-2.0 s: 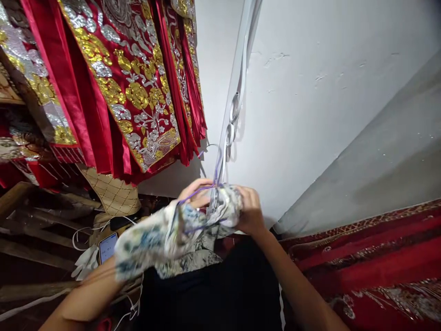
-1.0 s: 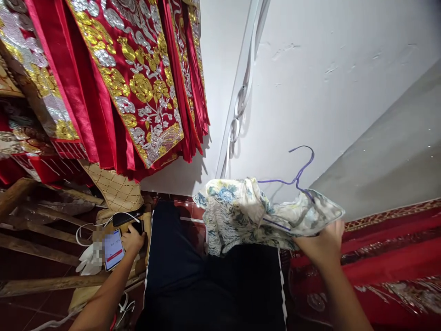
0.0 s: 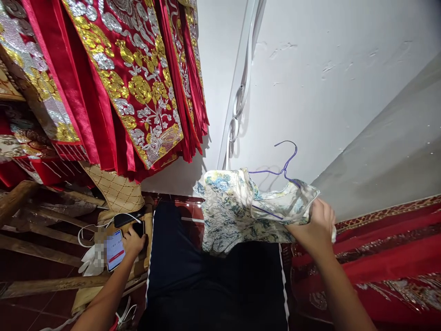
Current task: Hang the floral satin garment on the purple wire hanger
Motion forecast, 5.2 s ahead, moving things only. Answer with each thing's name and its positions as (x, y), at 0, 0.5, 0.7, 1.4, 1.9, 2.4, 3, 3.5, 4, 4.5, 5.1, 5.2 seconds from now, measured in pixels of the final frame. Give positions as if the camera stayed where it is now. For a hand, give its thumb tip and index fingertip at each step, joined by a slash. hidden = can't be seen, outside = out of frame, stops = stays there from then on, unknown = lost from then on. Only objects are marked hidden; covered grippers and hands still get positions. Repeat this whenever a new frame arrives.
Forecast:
floral satin garment: (243, 210) (239, 213) (238, 212) (223, 197) (215, 197) (215, 197) (222, 196) (221, 197) (222, 198) (226, 193) (233, 199) (233, 199)
purple wire hanger: (284, 179) (277, 181) (276, 181) (233, 147) (235, 151) stops
left hand: (144, 233)/(131, 229) (143, 238)/(133, 230) (151, 226)/(144, 217) (204, 193)/(200, 186) (207, 207)/(208, 203) (204, 209)/(204, 204) (145, 240)/(128, 241) (146, 235)/(127, 238) (149, 228)/(134, 228) (224, 219)/(226, 219) (230, 181)/(234, 168) (237, 168)/(241, 163)
right hand: (286, 217)/(304, 197) (283, 219)/(300, 198) (282, 215)/(298, 194) (255, 182)/(262, 149) (226, 207)/(223, 217) (222, 213)/(223, 221) (225, 218)/(228, 226) (225, 219)/(228, 227) (228, 218)/(230, 227) (227, 217)/(223, 223) (244, 171)/(240, 175) (242, 171)/(238, 175)

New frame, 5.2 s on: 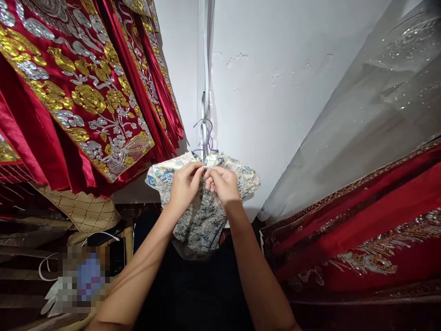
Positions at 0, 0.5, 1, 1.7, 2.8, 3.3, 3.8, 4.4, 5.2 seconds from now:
floral satin garment: (203, 202) (197, 198) (223, 211) (201, 217) (213, 209) (211, 202) (216, 200) (202, 197) (182, 260)
purple wire hanger: (205, 152) (205, 152) (205, 152) (205, 152) (209, 155) (204, 152) (213, 139) (197, 147) (189, 194)
left hand: (204, 171)/(208, 166) (138, 187)/(141, 186) (211, 208)/(214, 211) (175, 216)/(177, 215) (172, 165)/(174, 159) (172, 168)/(173, 170) (195, 156)/(197, 145) (161, 178)/(163, 174) (183, 242)/(199, 230)
right hand: (210, 174)/(206, 178) (201, 210)/(201, 218) (231, 211)/(232, 220) (215, 175)/(210, 173) (263, 182)/(259, 177) unknown

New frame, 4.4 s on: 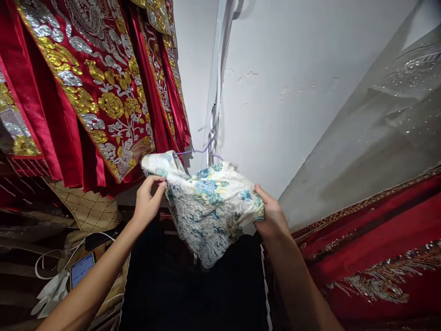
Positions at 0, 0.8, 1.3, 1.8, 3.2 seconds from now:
floral satin garment: (207, 204) (186, 266) (197, 223) (208, 206) (193, 203)
purple wire hanger: (205, 154) (197, 201) (193, 172) (197, 156) (210, 167)
left hand: (168, 182)/(169, 179) (187, 248)/(203, 237) (154, 187)/(152, 175) (199, 210)/(198, 211) (196, 227)/(198, 217)
right hand: (258, 181)/(246, 183) (220, 249)/(216, 242) (256, 178)/(251, 189) (260, 163)/(255, 170) (198, 232)/(199, 234)

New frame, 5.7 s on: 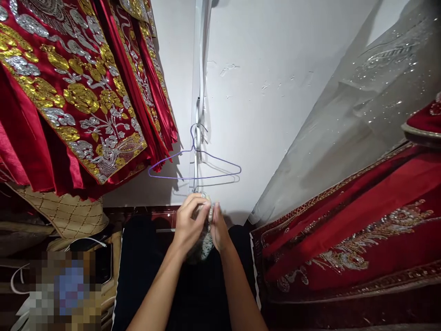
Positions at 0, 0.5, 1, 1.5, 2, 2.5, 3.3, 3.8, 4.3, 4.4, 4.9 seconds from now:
floral satin garment: (205, 234) (198, 217) (190, 224) (188, 218) (207, 205) (198, 206) (139, 263) (193, 197) (185, 203) stops
purple wire hanger: (195, 161) (195, 161) (195, 161) (202, 165) (199, 157) (195, 155) (162, 194) (197, 148) (199, 158) stops
left hand: (207, 204)/(210, 205) (177, 215)/(175, 224) (159, 213)/(151, 220) (163, 170)/(168, 164) (163, 164)/(166, 164) (163, 167)/(163, 164) (195, 166)/(204, 171) unknown
right hand: (216, 202)/(197, 206) (212, 177)/(210, 168) (219, 187)/(218, 190) (221, 197)/(214, 185) (251, 181)/(247, 181) unknown

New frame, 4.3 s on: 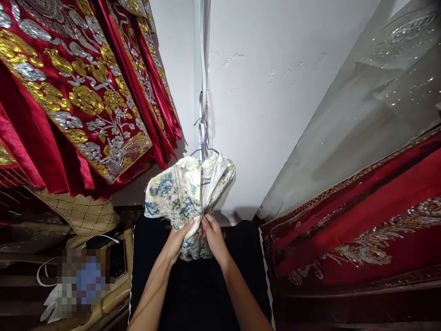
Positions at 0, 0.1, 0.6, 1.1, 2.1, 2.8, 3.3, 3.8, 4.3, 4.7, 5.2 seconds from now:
floral satin garment: (192, 200) (192, 201) (191, 202) (201, 197) (196, 195) (216, 215) (205, 218) (200, 217) (206, 212) (196, 215) (211, 213)
purple wire hanger: (203, 154) (203, 154) (203, 154) (203, 154) (203, 154) (203, 154) (203, 154) (203, 154) (203, 154) (214, 164) (215, 158)
left hand: (193, 221)/(195, 215) (194, 222)/(196, 215) (189, 223)/(189, 218) (203, 230)/(204, 229) (143, 178)/(146, 176) (212, 205)/(213, 195) (183, 221)/(182, 223) (162, 201)/(163, 199) (165, 199)/(166, 198) (161, 184)/(161, 188) (176, 172)/(179, 171)
right hand: (201, 218)/(200, 226) (204, 217)/(203, 225) (204, 221)/(206, 230) (201, 221)/(201, 233) (201, 204)/(201, 213) (215, 199)/(201, 211) (225, 181)/(228, 184) (225, 183)/(232, 191) (230, 183)/(235, 190) (224, 187)/(231, 195) (250, 180)/(265, 158)

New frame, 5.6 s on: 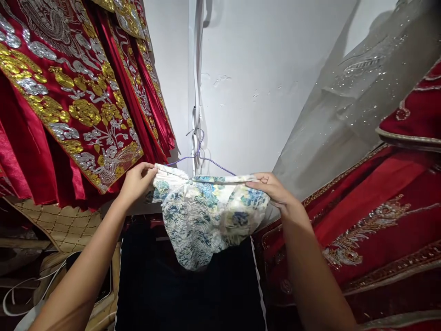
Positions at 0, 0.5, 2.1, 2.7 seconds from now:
floral satin garment: (203, 213) (201, 212) (188, 203) (197, 212)
purple wire hanger: (200, 163) (197, 163) (187, 146) (193, 165)
left hand: (157, 170)/(158, 168) (166, 173)/(167, 174) (137, 189)/(157, 186) (184, 208)/(182, 218)
right hand: (244, 185)/(240, 185) (244, 180)/(234, 183) (243, 155)/(240, 160) (253, 186)/(249, 187)

